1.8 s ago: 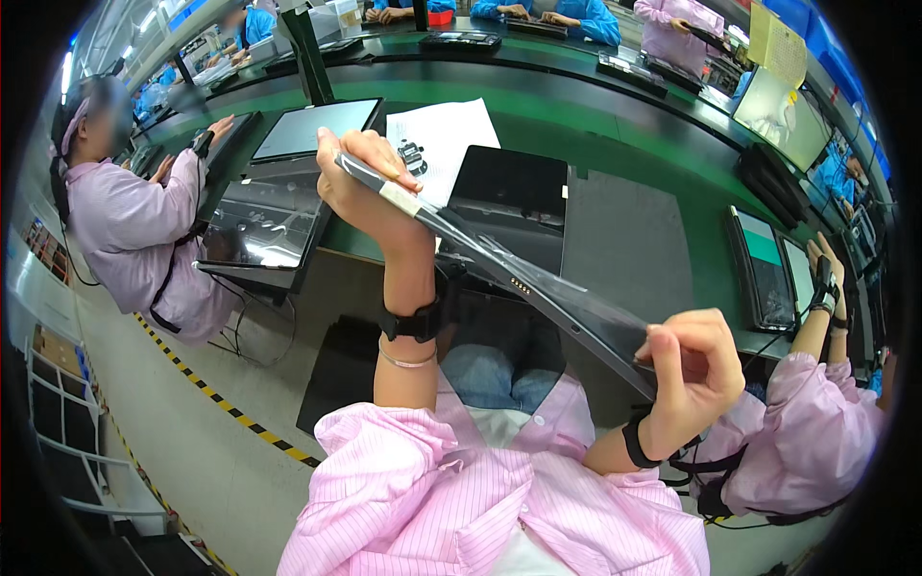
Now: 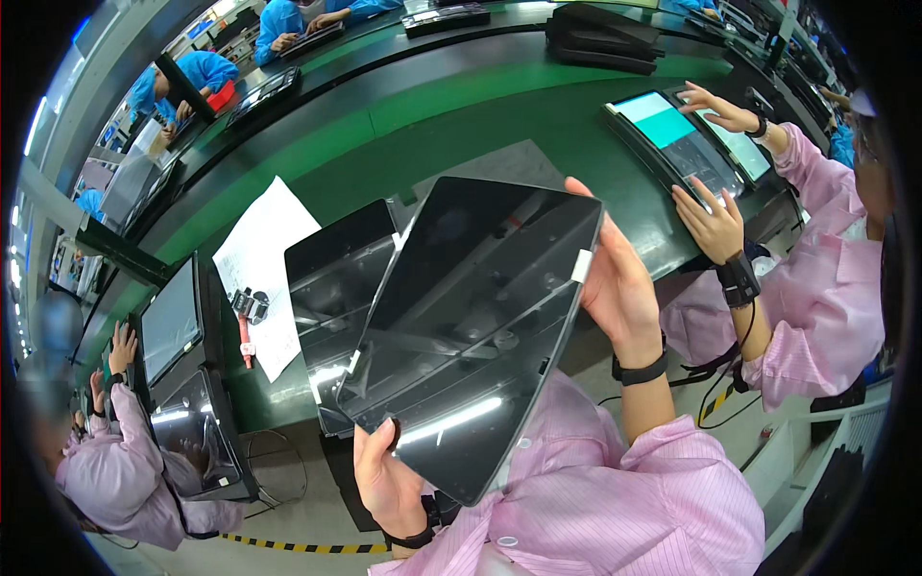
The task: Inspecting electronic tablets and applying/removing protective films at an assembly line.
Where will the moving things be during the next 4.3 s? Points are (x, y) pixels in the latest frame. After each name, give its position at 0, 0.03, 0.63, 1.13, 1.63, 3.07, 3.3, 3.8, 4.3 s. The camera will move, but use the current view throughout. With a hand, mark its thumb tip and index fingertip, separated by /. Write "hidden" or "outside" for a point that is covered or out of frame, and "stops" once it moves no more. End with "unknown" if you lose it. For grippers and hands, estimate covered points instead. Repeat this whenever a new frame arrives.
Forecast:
black tablet with protective film: (468, 331) (469, 330) (565, 259) (535, 259) stops
black tablet with purple wallpaper: (339, 302) (339, 302) (339, 302) (339, 302) (339, 302) (339, 302) (339, 302) (339, 302) (366, 315)
dark gray foam tray: (483, 166) (483, 166) (483, 166) (483, 166) (483, 166) (483, 166) (483, 166) (483, 166) (434, 292)
left hand: (385, 428)/(378, 387) (386, 427)/(379, 385) (424, 448)/(425, 407) (395, 218)/(363, 212) (361, 224)/(371, 192) (298, 378)/(297, 351) (301, 381)/(296, 351) (308, 384)/(294, 355) (308, 388)/(292, 357)
right hand: (613, 218)/(573, 184) (612, 216)/(574, 182) (579, 141)/(559, 133) (601, 165)/(589, 162) (616, 216)/(601, 209) (672, 296)/(651, 287) (655, 313)/(635, 302) (578, 322)/(552, 314) (472, 192)/(455, 186)

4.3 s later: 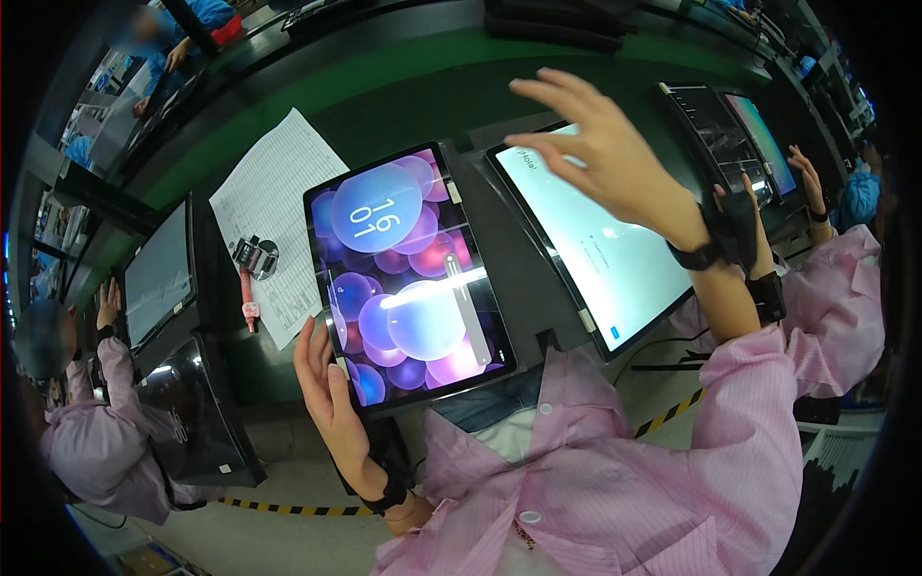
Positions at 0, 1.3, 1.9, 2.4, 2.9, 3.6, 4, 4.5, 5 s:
black tablet with protective film: (598, 245) (573, 135) (332, 55) (236, 107) stops
black tablet with purple wallpaper: (406, 276) (356, 197) (225, 118) stops
dark gray foam tray: (507, 259) (472, 167) (279, 91) (207, 132) stops
tablet with lit white screen: (158, 274) (158, 274) (158, 274) (158, 274) (158, 274) (158, 274) (144, 295) (405, 142) (629, 196)
black tablet with protective film: (187, 410) (187, 410) (187, 410) (187, 410) (187, 410) (187, 410) (190, 436) (275, 344) (474, 235)
dark gray foam tray: (170, 334) (170, 334) (170, 334) (170, 334) (170, 334) (170, 334) (166, 354) (335, 234) (566, 220)
left hand: (332, 362)/(309, 323) (267, 312)/(280, 279) (161, 145)/(170, 139) (238, 481)/(269, 432) (297, 493)/(307, 471) (231, 482)/(247, 487) (216, 498)/(218, 495) (280, 477)/(245, 443) (394, 364)/(360, 324)
right hand: (552, 151)/(530, 141) (669, 171)/(643, 167) (363, 46)/(359, 55) (235, 224)/(244, 225) (241, 232)/(244, 237) (174, 221)/(216, 207) (159, 238)/(196, 211) (562, 121)/(573, 139) (724, 219)/(721, 223)

